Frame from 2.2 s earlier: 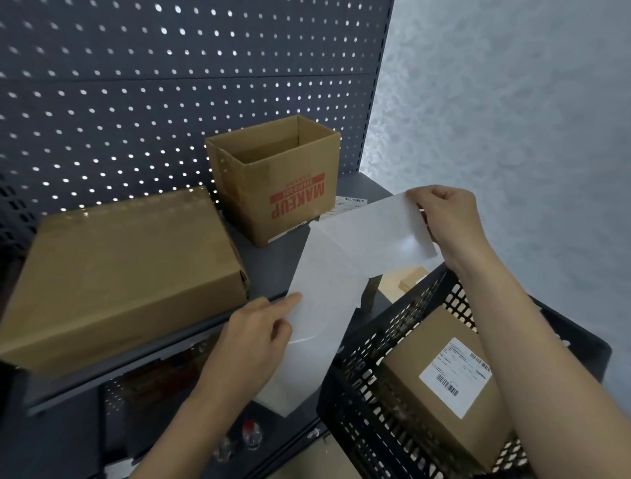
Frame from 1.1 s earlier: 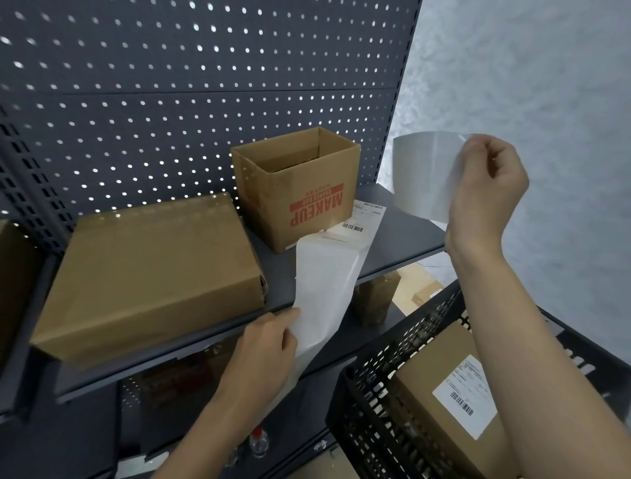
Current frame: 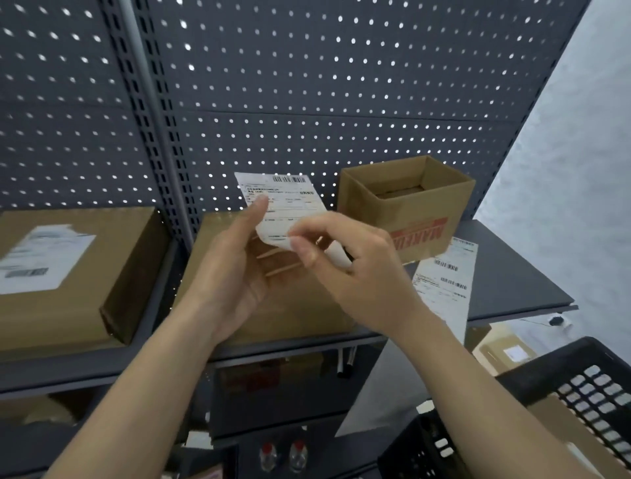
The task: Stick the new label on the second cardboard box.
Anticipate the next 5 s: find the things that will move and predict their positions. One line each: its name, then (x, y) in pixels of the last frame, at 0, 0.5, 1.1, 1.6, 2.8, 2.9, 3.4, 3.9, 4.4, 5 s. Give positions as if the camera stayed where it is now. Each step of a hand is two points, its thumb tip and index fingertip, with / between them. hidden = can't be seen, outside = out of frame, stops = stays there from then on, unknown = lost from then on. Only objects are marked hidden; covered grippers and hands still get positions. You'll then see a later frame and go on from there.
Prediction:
white shipping label: (286, 210) (266, 209) (271, 226) (272, 231) (273, 240) (273, 239) (274, 254) stops
left hand: (261, 199)/(299, 206) (235, 202)/(252, 201) (252, 233)/(259, 225) (248, 256)/(228, 194) (252, 275)/(245, 209) (252, 275)/(243, 208) (255, 272)/(245, 218) (260, 255)/(259, 223) (256, 241)/(252, 219) (258, 225)/(256, 206)
right hand: (300, 239)/(293, 235) (286, 207)/(285, 207) (289, 222)/(287, 223) (283, 253)/(288, 236) (284, 273)/(286, 245) (284, 271)/(287, 244) (286, 273)/(295, 211) (271, 262)/(265, 253) (275, 242)/(271, 225) (273, 228)/(272, 213)

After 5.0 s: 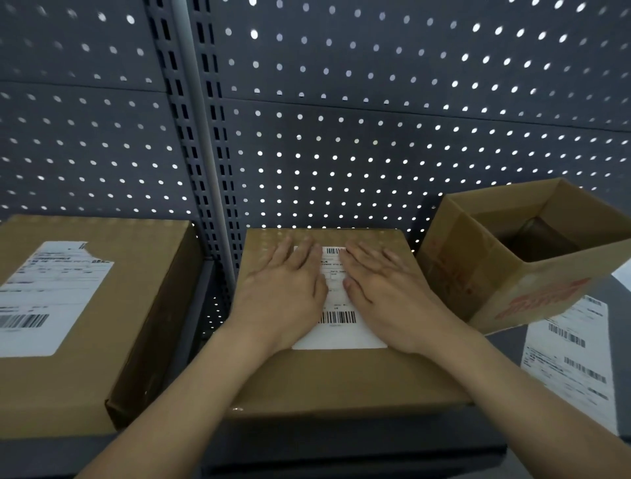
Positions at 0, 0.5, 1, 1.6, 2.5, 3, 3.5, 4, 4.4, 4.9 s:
white shipping label: (335, 295) (335, 295) (335, 295) (335, 295) (335, 295) (335, 295) (333, 334) (389, 462) outside outside
flat brown cardboard box: (340, 319) (340, 319) (340, 319) (340, 319) (340, 319) (342, 324) (335, 358) outside outside outside
left hand: (324, 268)/(319, 234) (322, 269)/(320, 228) (324, 263)/(310, 226) (317, 274)/(307, 238) (296, 286)/(273, 241) (287, 311)/(257, 275) (261, 360)/(251, 342) outside outside outside
right hand: (344, 274)/(340, 245) (348, 272)/(328, 236) (337, 267)/(334, 233) (353, 272)/(348, 244) (385, 284)/(381, 246) (409, 307)/(437, 268) (411, 351)/(410, 333) outside outside outside

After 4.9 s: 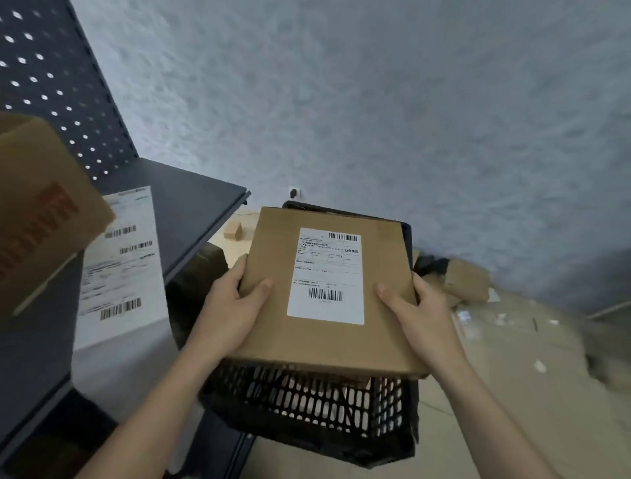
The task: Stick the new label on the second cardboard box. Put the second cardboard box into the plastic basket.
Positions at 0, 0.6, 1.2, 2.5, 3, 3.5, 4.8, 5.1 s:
white shipping label: (328, 275) (334, 274) (330, 287) (325, 291) (325, 291) hidden hidden hidden
flat brown cardboard box: (328, 290) (331, 285) (329, 294) (313, 300) (313, 300) hidden hidden hidden
left hand: (269, 276)/(275, 257) (294, 265)/(288, 246) (292, 278)/(284, 258) (252, 263)/(251, 251) outside unknown
right hand: (379, 283)/(384, 273) (368, 279)/(378, 276) (362, 295)/(376, 291) (298, 245)/(304, 222) (49, 387)/(44, 335) unknown

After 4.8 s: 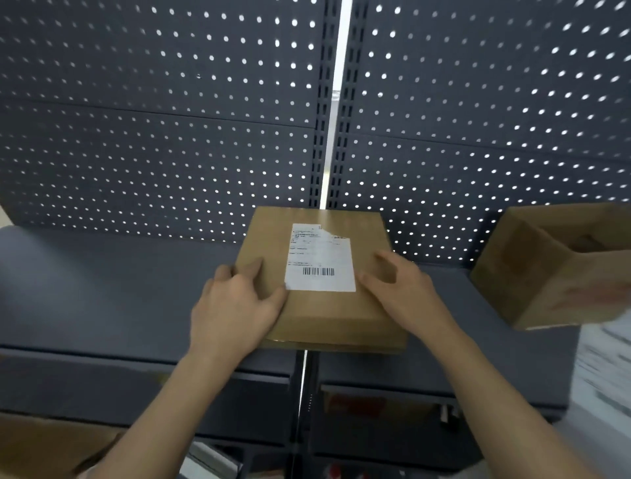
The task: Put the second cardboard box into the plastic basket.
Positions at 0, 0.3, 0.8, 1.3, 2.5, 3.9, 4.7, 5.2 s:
cardboard box with torn label: (320, 277) (378, 290) (408, 295) stops
left hand: (283, 281)/(261, 253) (350, 297)/(326, 266) (375, 296)/(352, 263) (390, 259)/(383, 236) (390, 259)/(383, 236) (379, 256)/(379, 237) stops
right hand: (361, 268)/(376, 243) (424, 278)/(433, 257) (454, 283)/(459, 263) (428, 250)/(424, 247) (427, 250)/(422, 253) (430, 251)/(419, 251) (439, 255)/(419, 240) (431, 250)/(418, 245)

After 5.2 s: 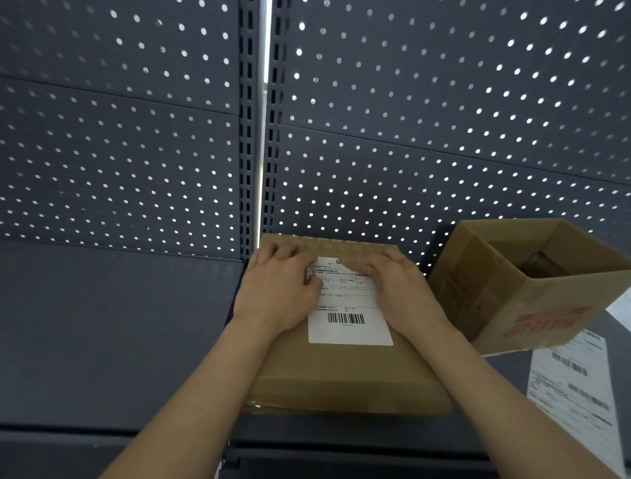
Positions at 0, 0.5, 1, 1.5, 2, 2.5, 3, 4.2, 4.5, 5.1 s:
right hand: (374, 267)/(360, 259) (381, 264)/(369, 261) (363, 268)/(362, 267) (372, 268)/(364, 263) (365, 269)/(363, 273) (375, 272)/(363, 259) (373, 262)/(366, 251) (369, 272)/(365, 271) (369, 266)/(369, 271) (370, 272)/(366, 252)

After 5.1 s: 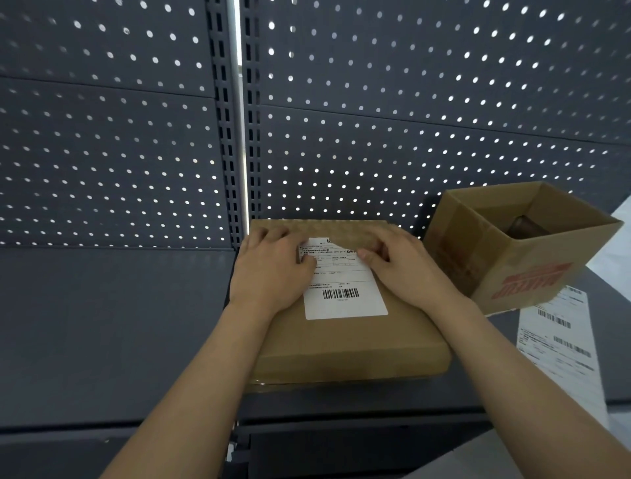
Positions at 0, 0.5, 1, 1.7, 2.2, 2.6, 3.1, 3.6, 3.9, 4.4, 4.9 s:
torn scrap of label: hidden (366, 257) (374, 272) (376, 261) (380, 253) (383, 238) (396, 242) (379, 264) (395, 297) hidden hidden
left hand: (306, 253)/(307, 234) (306, 253)/(305, 234) (306, 254)/(307, 233) (308, 254)/(308, 234) (307, 254)/(308, 234) (307, 253)/(308, 233) (307, 254)/(307, 234) (307, 253)/(308, 235) (308, 253)/(309, 234) (316, 279)/(312, 250) (315, 282)/(311, 250)
right hand: (361, 248)/(356, 229) (366, 247)/(365, 253) (382, 239)/(379, 244) (369, 236)/(380, 239) (377, 241)/(370, 233) (378, 240)/(371, 221) (376, 246)/(378, 236) (367, 268)/(366, 270) (364, 316)/(353, 292) (365, 314)/(354, 310) (360, 312)/(353, 310)

